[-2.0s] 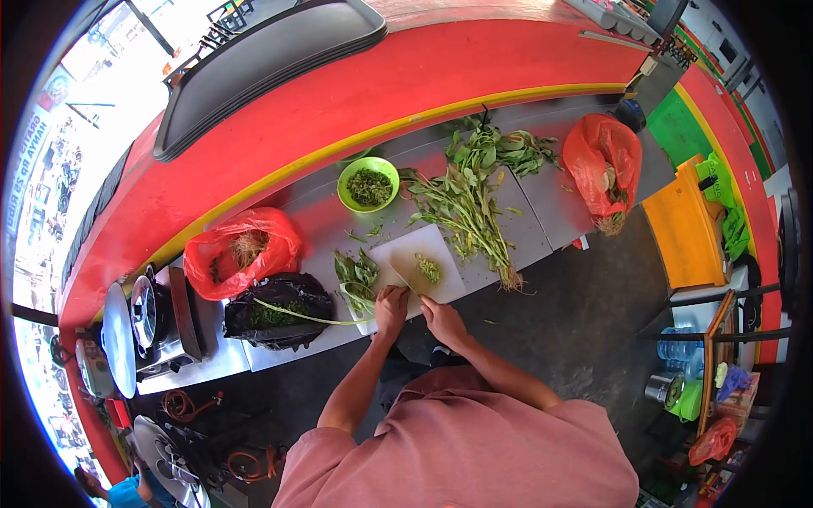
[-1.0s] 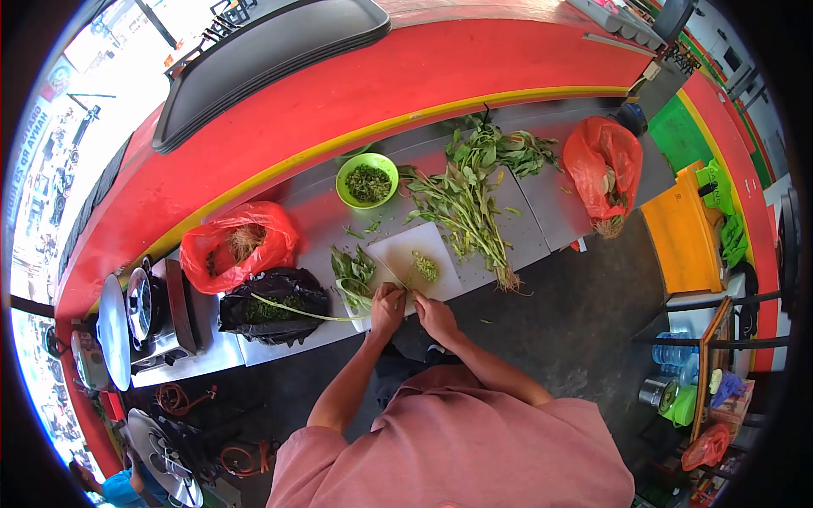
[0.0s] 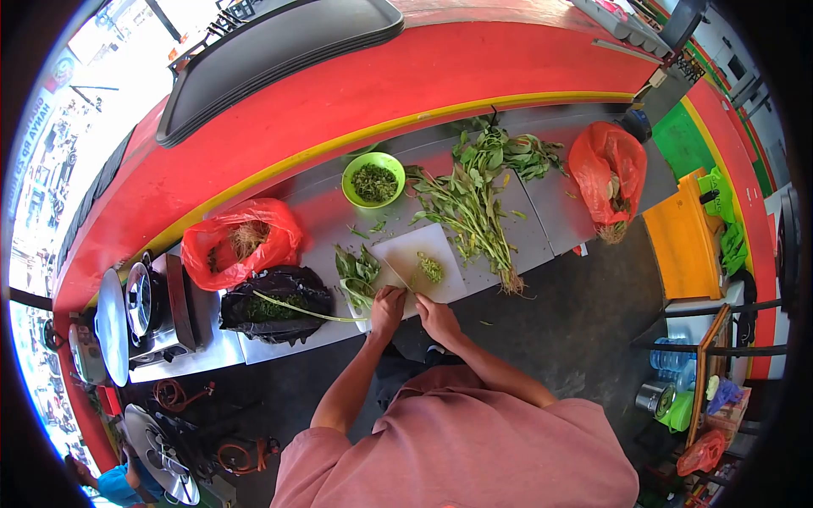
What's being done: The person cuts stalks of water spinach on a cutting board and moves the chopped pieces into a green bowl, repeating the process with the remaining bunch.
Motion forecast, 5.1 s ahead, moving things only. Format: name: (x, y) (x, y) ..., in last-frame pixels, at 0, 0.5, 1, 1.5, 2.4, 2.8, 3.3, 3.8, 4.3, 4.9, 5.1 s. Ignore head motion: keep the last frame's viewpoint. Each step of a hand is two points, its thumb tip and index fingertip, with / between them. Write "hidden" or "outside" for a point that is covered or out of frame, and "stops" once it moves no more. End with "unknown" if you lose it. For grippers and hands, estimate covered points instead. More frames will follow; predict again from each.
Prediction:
right hand: (416, 301)/(416, 290) (418, 302)/(418, 292) (414, 300)/(413, 289) (413, 299)/(412, 287) (431, 311)/(429, 299) (425, 306)/(423, 295) (423, 303)/(422, 293) (419, 299)/(419, 289) (418, 298)/(416, 288) (421, 305)/(420, 294) (417, 298)/(415, 288)

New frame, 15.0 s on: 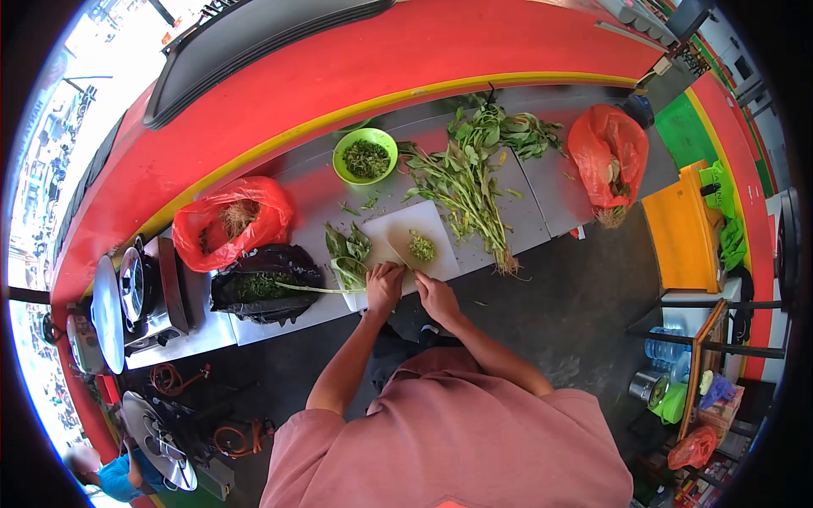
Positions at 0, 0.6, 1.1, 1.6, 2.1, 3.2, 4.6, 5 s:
long water spinach stalk: (339, 291) (337, 289) (337, 290) (336, 291) (338, 292) (337, 293) (353, 306) (357, 303)

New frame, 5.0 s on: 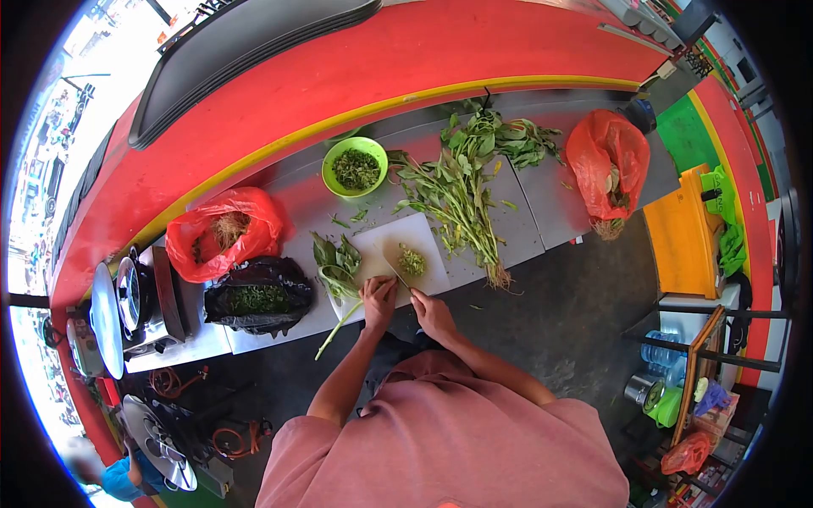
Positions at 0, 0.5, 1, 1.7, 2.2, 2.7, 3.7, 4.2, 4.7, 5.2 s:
kitchen knife: (400, 278) (394, 276) (393, 278) (386, 272) (388, 278) (389, 280) (377, 271) stops
long water spinach stalk: (347, 317) (345, 320) (344, 290) stops
left hand: (395, 283)/(395, 277) (393, 282)/(392, 277) (390, 284)/(392, 279) (387, 286)/(390, 278) (386, 285)/(387, 279) (385, 287)/(387, 281) (383, 289)/(384, 284) stops
right hand: (413, 296)/(413, 287) (407, 293)/(407, 284) (405, 296)/(405, 286) (400, 291)/(401, 280) (399, 296)/(400, 285) (399, 298)/(401, 288) (394, 295)/(395, 285) stops

